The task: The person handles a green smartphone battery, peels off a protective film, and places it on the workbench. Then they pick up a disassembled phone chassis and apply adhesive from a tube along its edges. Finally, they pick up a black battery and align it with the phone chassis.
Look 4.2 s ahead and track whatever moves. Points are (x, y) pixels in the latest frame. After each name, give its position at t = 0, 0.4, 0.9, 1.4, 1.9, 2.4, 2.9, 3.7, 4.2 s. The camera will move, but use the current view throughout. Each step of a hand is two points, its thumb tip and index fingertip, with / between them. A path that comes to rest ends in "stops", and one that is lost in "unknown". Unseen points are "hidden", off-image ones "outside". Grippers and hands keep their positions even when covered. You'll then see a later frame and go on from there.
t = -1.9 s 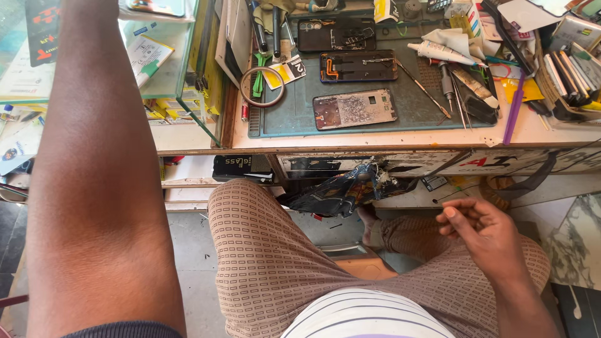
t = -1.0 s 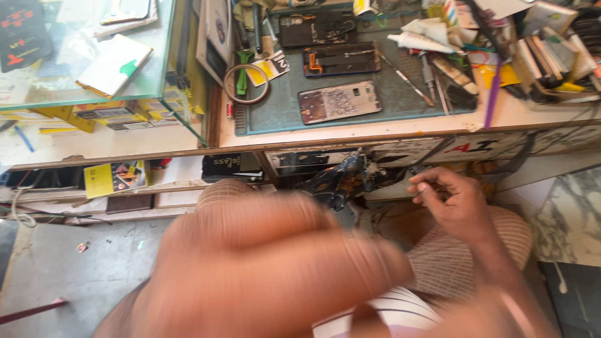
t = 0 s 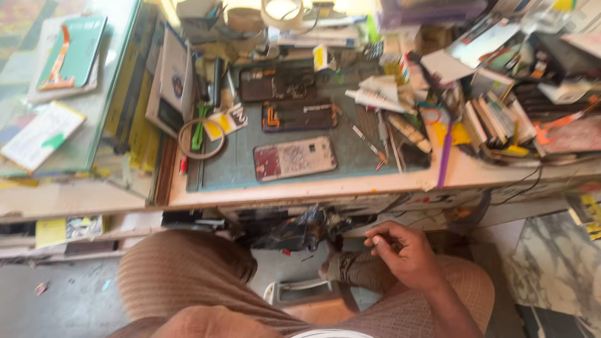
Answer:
silver and maroon phone chassis: (295, 158) (295, 158) (295, 158) (295, 158) (288, 168) (295, 171) stops
left hand: (291, 239)/(307, 224) (269, 189)/(276, 186) (264, 192)/(259, 187) (274, 203)/(254, 158) (280, 196)/(257, 153) (282, 201)/(250, 151) (217, 166)/(217, 152) (230, 173)/(230, 171) (219, 168)/(225, 177)
right hand: (376, 239)/(368, 235) (369, 238)/(362, 231) (375, 246)/(368, 237) (347, 170)/(342, 155) (342, 170)/(335, 159) (344, 172)/(342, 159) (365, 174)/(364, 167) (359, 175)/(358, 170) (362, 175)/(361, 171)

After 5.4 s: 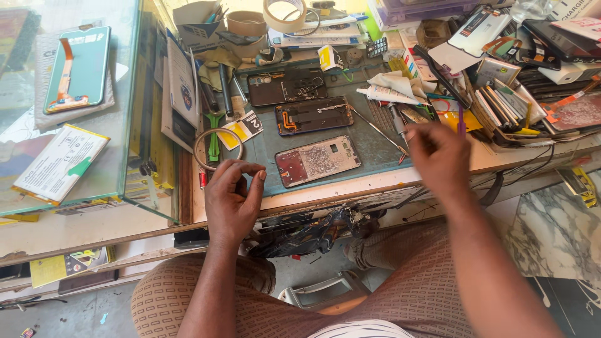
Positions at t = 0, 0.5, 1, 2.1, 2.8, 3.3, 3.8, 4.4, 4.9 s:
white and red T-7000 glue tube: (389, 96) (386, 97) (372, 124) (354, 200) (376, 164) (376, 162) (370, 164) (356, 155) (327, 144)
left hand: (261, 173)/(259, 171) (259, 171)/(259, 167) (296, 170)/(289, 142) (327, 176)/(312, 182) (252, 147)/(253, 149) (248, 172)/(257, 171) (260, 178)/(269, 177) (299, 192)/(271, 176) (299, 193)/(266, 177)
right hand: (411, 133)/(409, 128) (382, 109)/(386, 91) (380, 125)/(375, 106) (361, 205)/(354, 179) (386, 186)/(383, 156) (389, 179)/(387, 161) (386, 171)/(385, 157) (366, 158)/(371, 146) (334, 145)/(335, 135)

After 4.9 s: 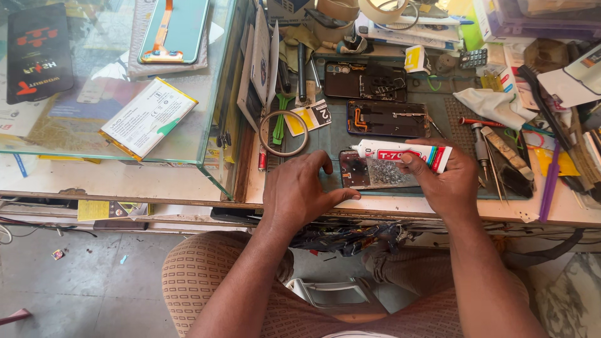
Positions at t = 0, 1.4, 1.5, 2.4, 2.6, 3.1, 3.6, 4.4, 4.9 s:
left hand: (357, 199)/(324, 172) (356, 197)/(323, 178) (356, 197)/(323, 178) (357, 198)/(324, 180) (358, 198)/(325, 179) (357, 198)/(324, 179) (358, 199)/(325, 178) (359, 194)/(328, 145) (360, 194)/(337, 150)

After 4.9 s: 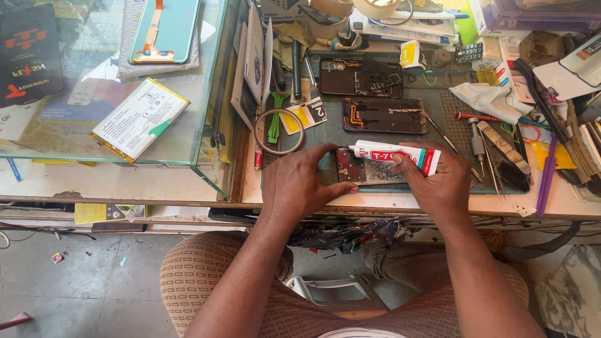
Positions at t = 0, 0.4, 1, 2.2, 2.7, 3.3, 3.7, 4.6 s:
white and red T-7000 glue tube: (395, 156) (401, 156) (408, 157) (428, 159) (434, 159) (441, 159) (449, 160) (460, 159)
right hand: (397, 157)/(401, 148) (403, 157)/(406, 149) (411, 157)/(413, 150) (429, 159)/(433, 151) (437, 159)/(439, 152) (442, 159)/(447, 152) (450, 160)/(455, 152) (460, 160)/(465, 151)

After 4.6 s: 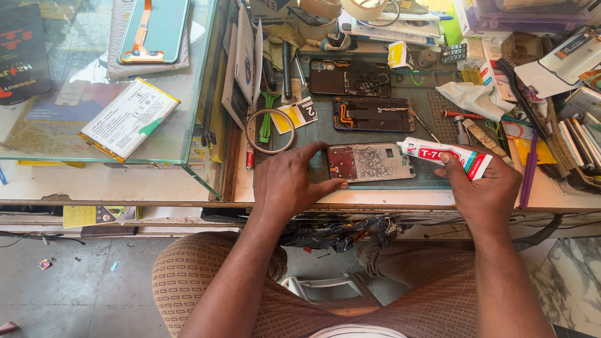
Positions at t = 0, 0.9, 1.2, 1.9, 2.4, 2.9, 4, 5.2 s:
white and red T-7000 glue tube: (445, 155) (453, 155) (456, 155) (455, 157) (455, 159) (457, 162) (458, 177) (473, 189)
right hand: (445, 156)/(450, 147) (455, 155)/(460, 148) (457, 155)/(463, 149) (457, 156)/(465, 156) (456, 159)/(466, 162) (457, 164)/(471, 162) (459, 176)/(470, 176) (482, 192)/(485, 183)

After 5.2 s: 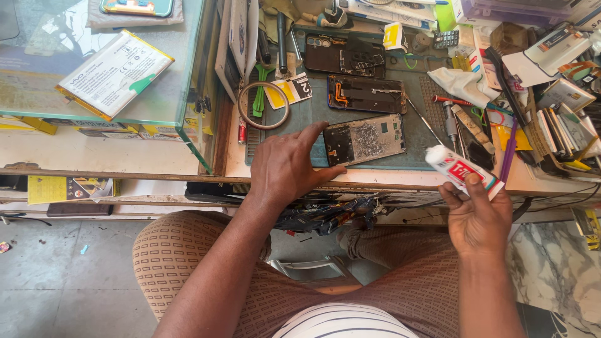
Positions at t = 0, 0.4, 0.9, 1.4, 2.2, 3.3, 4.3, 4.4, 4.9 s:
white and red T-7000 glue tube: (463, 172) (406, 164) (385, 163) (385, 163) (384, 163) (383, 163) (385, 166) (385, 165) (392, 161)
left hand: (343, 172)/(322, 122) (337, 171)/(322, 120) (335, 173)/(324, 123) (336, 173)/(324, 124) (331, 172)/(323, 123) stops
right hand: (471, 175)/(474, 167) (415, 165)/(414, 157) (388, 164)/(391, 156) (387, 163)/(389, 157) (386, 162)/(388, 156) (386, 164)/(388, 157) (389, 167)/(390, 159) (390, 167)/(391, 159) (397, 163)/(396, 154)

